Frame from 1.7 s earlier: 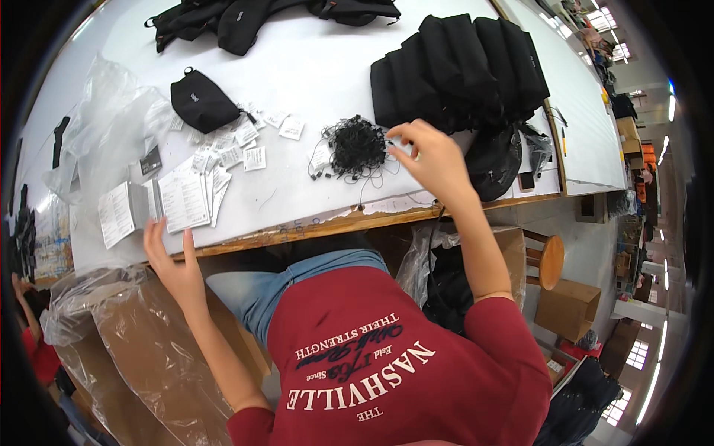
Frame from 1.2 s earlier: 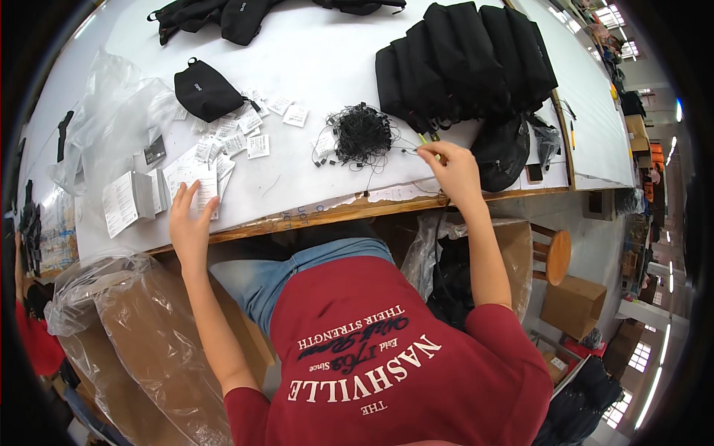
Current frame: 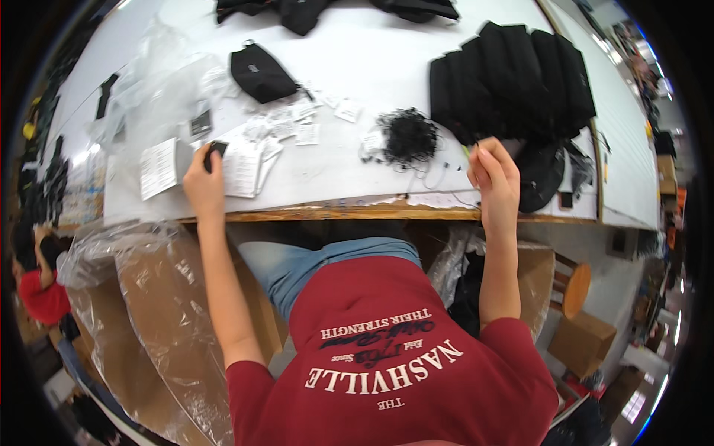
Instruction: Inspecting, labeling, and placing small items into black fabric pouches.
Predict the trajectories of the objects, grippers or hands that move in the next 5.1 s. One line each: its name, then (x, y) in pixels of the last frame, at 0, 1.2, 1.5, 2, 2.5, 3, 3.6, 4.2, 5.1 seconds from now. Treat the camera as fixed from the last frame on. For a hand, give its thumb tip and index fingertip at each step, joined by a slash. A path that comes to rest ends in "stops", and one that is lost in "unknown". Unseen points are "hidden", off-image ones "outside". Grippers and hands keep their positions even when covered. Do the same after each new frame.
black zip pouch: (262, 74) (262, 74) (262, 74) (270, 68) (329, 172) (336, 179) (314, 120) (332, 212) (321, 238)
black and white hang tag cards: (215, 155) (344, 237) (366, 243) (375, 264) (384, 285) (381, 259) (385, 265) (390, 228) (329, 218)
black tag string: (473, 147) (353, 192) (357, 183) (379, 222) hidden hidden hidden (405, 196) (329, 222)
left hand: (215, 151)/(210, 144) (344, 213)/(349, 205) (343, 176)/(346, 174) (252, 75)/(258, 58) (296, 169)/(290, 149) (339, 250)/(335, 236) (308, 150)/(317, 143) (307, 190)/(294, 195) (288, 232)/(287, 227)
right hand: (481, 148)/(473, 160) (358, 210)/(359, 208) (374, 200)/(373, 208) (385, 222)/(386, 231) (380, 255)/(382, 259) (372, 232)/(376, 232) (379, 235)/(381, 242) (415, 207)/(409, 209) (369, 219)/(364, 205)

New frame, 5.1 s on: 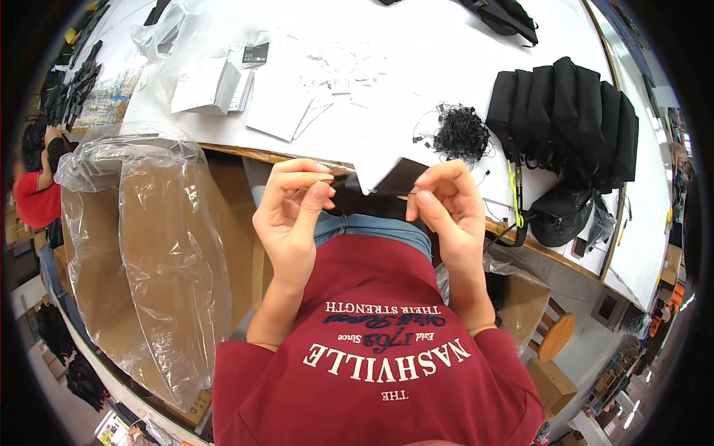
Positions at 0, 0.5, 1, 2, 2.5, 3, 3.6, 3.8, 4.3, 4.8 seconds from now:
black zip pouch: (359, 201) hidden hidden (371, 204) (367, 207) (369, 211) (375, 215) (378, 216) (385, 220) (388, 211)
black and white hang tag cards: (390, 177) (379, 178) (375, 184) (398, 189) (393, 189) (403, 186) (415, 220) (414, 215) (423, 224) (446, 218)
black tag string: (374, 186) (390, 196) (387, 199) (406, 219) (400, 219) (409, 214) (437, 231) (436, 228) (443, 236) hidden
left hand: (326, 184)/(327, 178) (369, 215)/(370, 209) (374, 212)/(371, 212) (364, 219)/(363, 200) (371, 207)/(364, 194) (378, 217)/(372, 203) (365, 223)/(365, 214) (363, 222)/(364, 211) (365, 223)/(367, 212) (363, 227)/(356, 218)
right hand: (416, 195)/(414, 180) (407, 190)/(407, 184) (396, 193)/(394, 181) (423, 208)/(423, 192) (418, 215)/(420, 200) (421, 213)/(427, 203) (460, 252)/(464, 246) (458, 256)/(459, 251) (465, 249)/(466, 245) (431, 216)/(409, 173)

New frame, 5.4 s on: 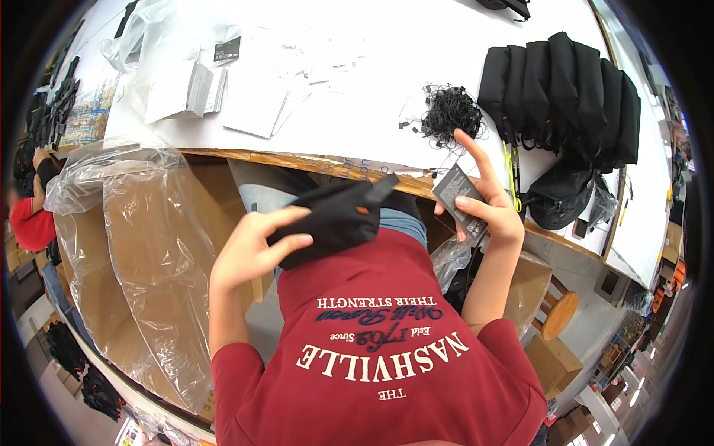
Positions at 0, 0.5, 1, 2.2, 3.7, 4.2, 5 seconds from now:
black zip pouch: (329, 221) (360, 254) (370, 281) (373, 246) (340, 142) (378, 192) (382, 202)
black and white hang tag cards: (462, 203) (500, 185) (424, 137) hidden hidden hidden hidden
left hand: (308, 244)/(307, 222) (340, 274)/(355, 259) (360, 303)/(369, 291) (358, 227)/(358, 217) (332, 146)/(335, 121) (378, 189)/(388, 165) (381, 187)/(398, 169)
right hand: (464, 199)/(443, 160) (508, 181)/(477, 167) (435, 142)/(420, 168) (394, 268)/(405, 251) (410, 181)/(409, 169) (444, 146)/(446, 137) (438, 147)/(434, 140)

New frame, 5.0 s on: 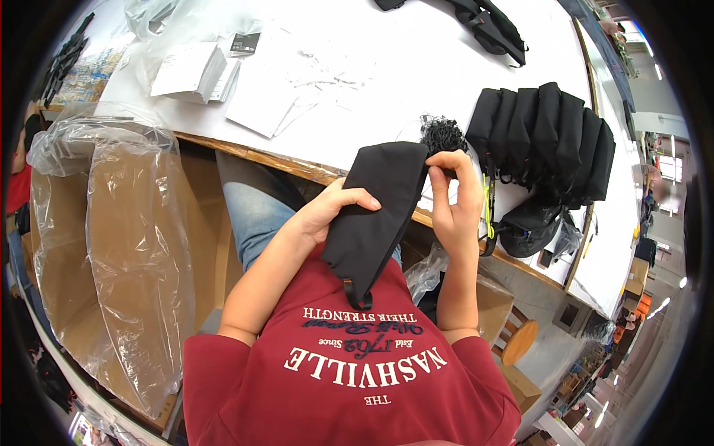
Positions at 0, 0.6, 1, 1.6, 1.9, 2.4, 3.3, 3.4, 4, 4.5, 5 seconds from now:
black zip pouch: (374, 214) (322, 166) (336, 162) (360, 201) (366, 203) (608, 145) (582, 123) stops
black tag string: hidden hidden hidden hidden hidden hidden hidden hidden (444, 194) (462, 192) (453, 178)
left hand: (374, 200)/(389, 187) (314, 148)/(332, 148) (312, 145)/(330, 145) (321, 215)/(296, 156) (320, 221)/(321, 186) (283, 187)/(292, 178) (299, 194)/(304, 189) (297, 195)/(302, 191) (299, 200)/(304, 195) (276, 124)/(255, 95) (273, 119)/(245, 88)
right hand: (433, 169)/(431, 162) (359, 238)/(359, 235) (387, 216)/(400, 158) (410, 226)/(416, 190) (428, 234)/(424, 213) (594, 194)/(614, 191) (569, 146)/(582, 136) (567, 150)/(585, 138) (437, 203)/(445, 200) (466, 201)/(473, 197) (452, 186)/(459, 185)

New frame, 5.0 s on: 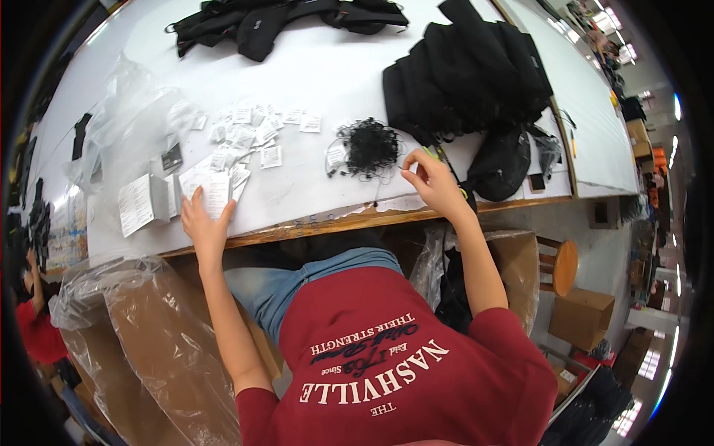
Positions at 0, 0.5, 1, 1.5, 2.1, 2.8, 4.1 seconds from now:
black and white hang tag cards: (205, 190) (219, 193) (214, 196) (206, 199) (298, 230) (314, 265) (262, 85)
black tag string: (400, 168) (368, 192) (352, 206) (344, 209) (311, 204) (316, 238) (294, 64)
loose heap of black pouches: (279, 22) (279, 22) (279, 22) (279, 22) hidden hidden (271, 10)
left hand: (231, 203)/(196, 189) (242, 202)/(192, 181) (233, 199)/(191, 183) (220, 206)/(185, 195) (298, 232)/(292, 220) (305, 241)/(311, 235) (258, 41)/outside
right hand: (404, 176)/(410, 171) (371, 193)/(375, 192) (359, 206)/(363, 205) (349, 209)/(353, 207) (317, 211)/(322, 206) (323, 238)/(326, 233) (294, 70)/(292, 79)

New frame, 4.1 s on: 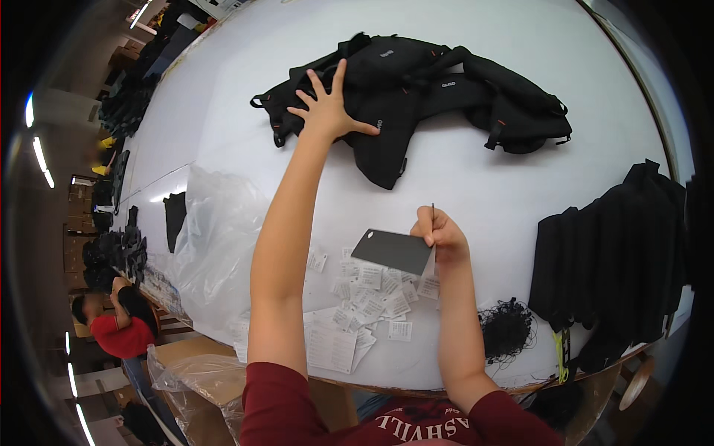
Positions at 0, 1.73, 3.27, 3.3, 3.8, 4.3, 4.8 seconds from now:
black and white hang tag cards: (392, 252) (618, 182) (450, 387) (446, 387) (420, 413) (415, 418) (409, 422)
black tag string: (433, 221) hidden (425, 405) (423, 403) (431, 411) (418, 428) (414, 431)
loose heap of black pouches: (390, 91) (417, 354) (403, 332) stops
black zip pouch: hidden (386, 353) (373, 376) (375, 376) (363, 414) (364, 425) (362, 425)
left hand: (379, 137)/(343, 65) (499, 375)/(515, 360) (413, 390)/(416, 381) (416, 392)/(419, 383) (383, 410)/(382, 407) (409, 428)/(410, 427) (410, 430)/(407, 432)
right hand: (434, 238)/(430, 241) (632, 145)/(634, 133) (435, 405)/(440, 401) (432, 406)/(437, 401) (452, 413)/(460, 406) (428, 425)/(426, 419) (417, 431)/(414, 426)

